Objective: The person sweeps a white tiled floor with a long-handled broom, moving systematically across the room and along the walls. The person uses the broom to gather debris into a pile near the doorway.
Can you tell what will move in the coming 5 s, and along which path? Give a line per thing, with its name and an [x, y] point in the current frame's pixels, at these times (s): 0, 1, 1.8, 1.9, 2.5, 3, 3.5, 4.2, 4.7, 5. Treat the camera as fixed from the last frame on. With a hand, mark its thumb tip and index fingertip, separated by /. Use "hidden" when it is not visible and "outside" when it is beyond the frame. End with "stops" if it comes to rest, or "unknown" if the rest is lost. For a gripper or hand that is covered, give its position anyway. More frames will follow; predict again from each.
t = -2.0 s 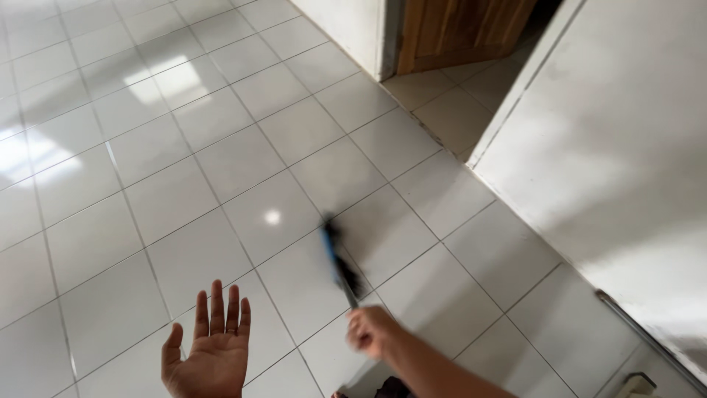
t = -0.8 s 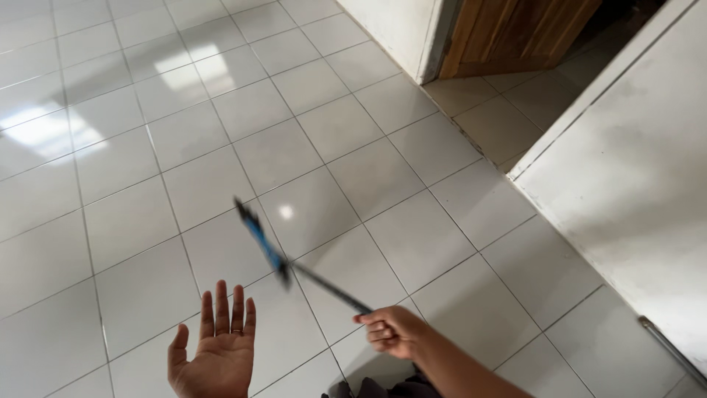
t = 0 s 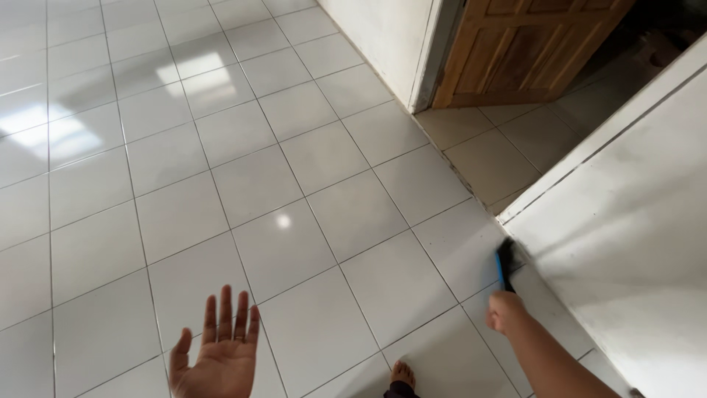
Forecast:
long-handled broom with blue head and black bristles: [505, 274] [383, 209] [335, 227] [380, 201] [464, 228] [301, 226] [515, 201] [391, 171] [549, 191] [512, 179]
left hand: [185, 328]/[212, 300] [154, 322]/[181, 294] [193, 292]/[215, 269] [207, 285]/[227, 265] [234, 231]/[251, 217] [219, 216]/[240, 205] [264, 211]/[277, 204] [306, 164]/[312, 163] [328, 176]/[329, 173] [306, 199]/[307, 198]
right hand: [497, 312]/[499, 307] [413, 283]/[416, 284] [404, 277]/[407, 278] [432, 269]/[428, 269] [450, 277]/[455, 275] [374, 257]/[369, 262] [490, 257]/[494, 261] [449, 213]/[454, 216] [546, 223]/[554, 224] [520, 221]/[521, 221]

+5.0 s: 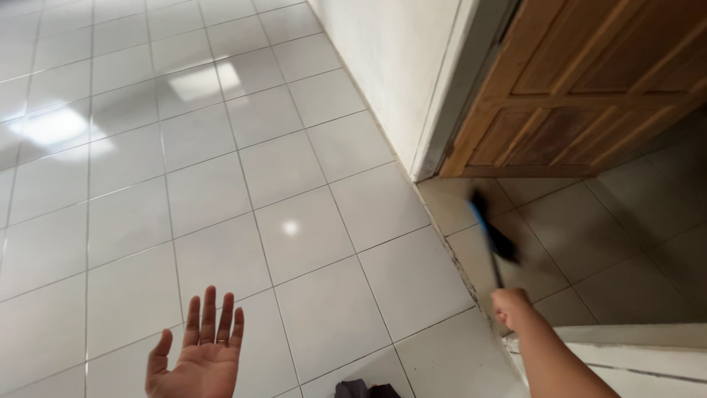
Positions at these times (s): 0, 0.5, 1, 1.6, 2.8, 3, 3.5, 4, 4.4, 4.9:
long-handled broom with blue head and black bristles: [490, 245] [355, 228] [431, 258] [231, 255] [183, 232] [290, 183] [236, 240] [158, 218] [363, 171] [242, 204]
left hand: [166, 327]/[196, 300] [134, 331]/[170, 298] [93, 340]/[132, 306] outside/[47, 330] outside outside outside outside outside/[24, 275] outside/[26, 271]
right hand: [492, 298]/[495, 298] [428, 298]/[427, 282] [431, 309]/[434, 306] [302, 303]/[304, 293] [260, 285]/[266, 272] [327, 254]/[339, 240] [241, 307]/[240, 306] [231, 253]/[237, 246] [365, 212]/[366, 209] [249, 258]/[249, 257]

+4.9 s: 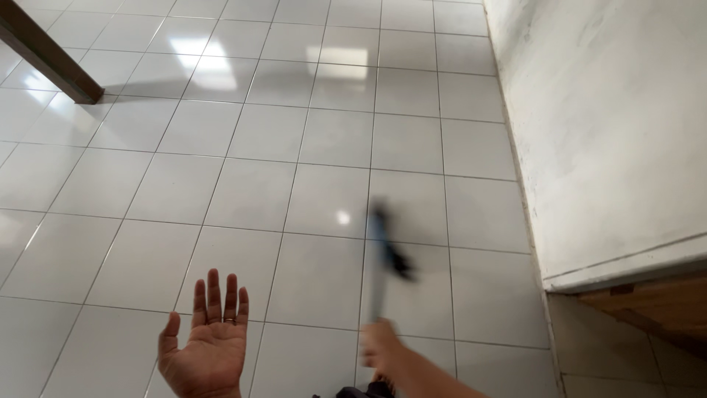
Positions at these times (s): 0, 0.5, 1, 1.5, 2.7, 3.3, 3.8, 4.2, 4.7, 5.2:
long-handled broom with blue head and black bristles: [381, 259] [368, 219] [513, 287] [304, 235] [240, 234] [481, 224] [513, 252] [360, 196] [411, 155] [396, 220]
left hand: [173, 313]/[200, 283] [177, 291]/[202, 267] [181, 254]/[208, 234] [158, 255]/[188, 235] [115, 256]/[149, 236] [170, 218]/[200, 206] [213, 207]/[235, 199] [220, 220]/[238, 215] [232, 208]/[246, 201] [239, 197]/[251, 190]
right hand: [366, 321]/[369, 322] [422, 298]/[422, 286] [491, 309]/[492, 309] [357, 279]/[356, 278] [309, 260]/[314, 262] [492, 298]/[494, 304] [506, 288]/[505, 285] [376, 251]/[377, 247] [455, 229]/[454, 219] [380, 272]/[386, 267]

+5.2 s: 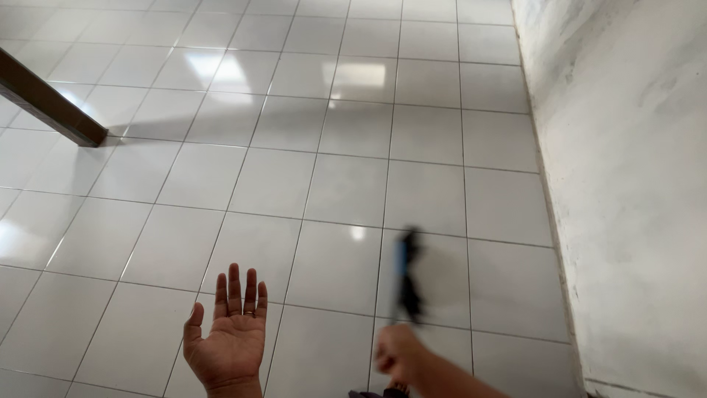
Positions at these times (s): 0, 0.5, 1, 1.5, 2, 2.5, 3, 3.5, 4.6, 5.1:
long-handled broom with blue head and black bristles: [401, 282] [391, 202] [546, 272] [378, 223] [398, 182] [346, 227] [386, 162] [559, 231] [423, 149] [539, 198]
left hand: [198, 303]/[222, 277] [227, 275]/[247, 252] [269, 223]/[289, 208] [243, 205]/[263, 195] [229, 187]/[249, 177] [210, 181]/[233, 172] [210, 183]/[231, 174] [248, 162]/[263, 156] stops
right hand: [379, 343]/[386, 339] [453, 269]/[449, 265] [537, 300]/[539, 299] [386, 292]/[387, 284] [445, 254]/[445, 245] [337, 283]/[347, 281] [449, 216]/[451, 222] [558, 251]/[560, 253] [478, 209]/[471, 208] [518, 224]/[524, 219]

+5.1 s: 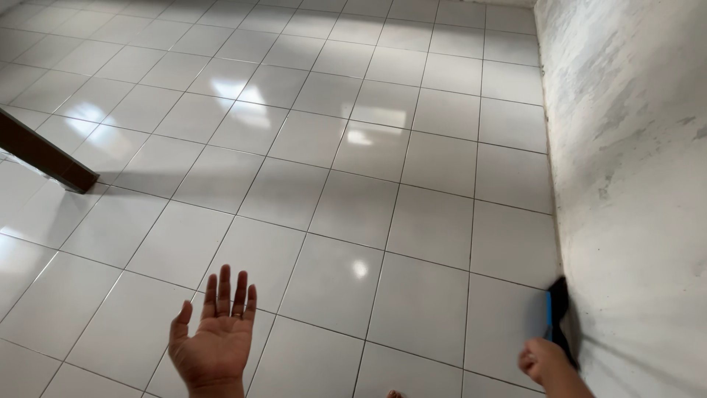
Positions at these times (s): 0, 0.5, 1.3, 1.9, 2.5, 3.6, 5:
long-handled broom with blue head and black bristles: [552, 323] [360, 277] [554, 327] [349, 296] [482, 241] [336, 249] [433, 208]
left hand: [187, 301]/[213, 278] [188, 302]/[214, 278] [216, 295]/[238, 271] [206, 296]/[229, 273] [203, 291]/[225, 269] [187, 296]/[211, 274] [246, 192]/[267, 187]
right hand: [525, 350]/[533, 346] [372, 349]/[377, 350] [531, 364]/[538, 363] [353, 347]/[358, 346] [511, 333]/[508, 329] [417, 294]/[410, 297] [472, 285]/[459, 288]

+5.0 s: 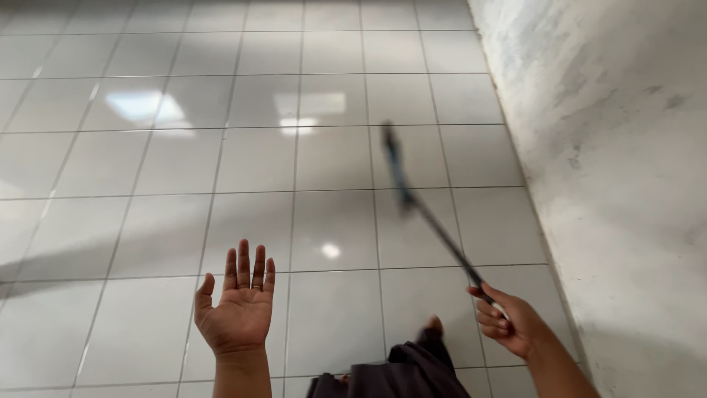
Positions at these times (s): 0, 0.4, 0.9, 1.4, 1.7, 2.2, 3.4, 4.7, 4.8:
long-handled broom with blue head and black bristles: [423, 211] [554, 272] [456, 222] [486, 200] [507, 254] [440, 224] [534, 348] [482, 249] [493, 252]
left hand: [209, 274]/[232, 249] [263, 239]/[280, 222] [295, 220]/[304, 207] [330, 179]/[340, 172] [334, 156]/[349, 152] [338, 145]/[356, 146] [414, 208]/[424, 208] [327, 206]/[342, 200] [323, 204]/[339, 197]
right hand: [485, 288]/[472, 294] [544, 320]/[565, 327] [438, 300]/[444, 300] [527, 307]/[528, 310] [473, 306]/[491, 307] [454, 329]/[455, 334] [485, 389]/[483, 387] [521, 336]/[530, 345] [535, 357]/[527, 351]

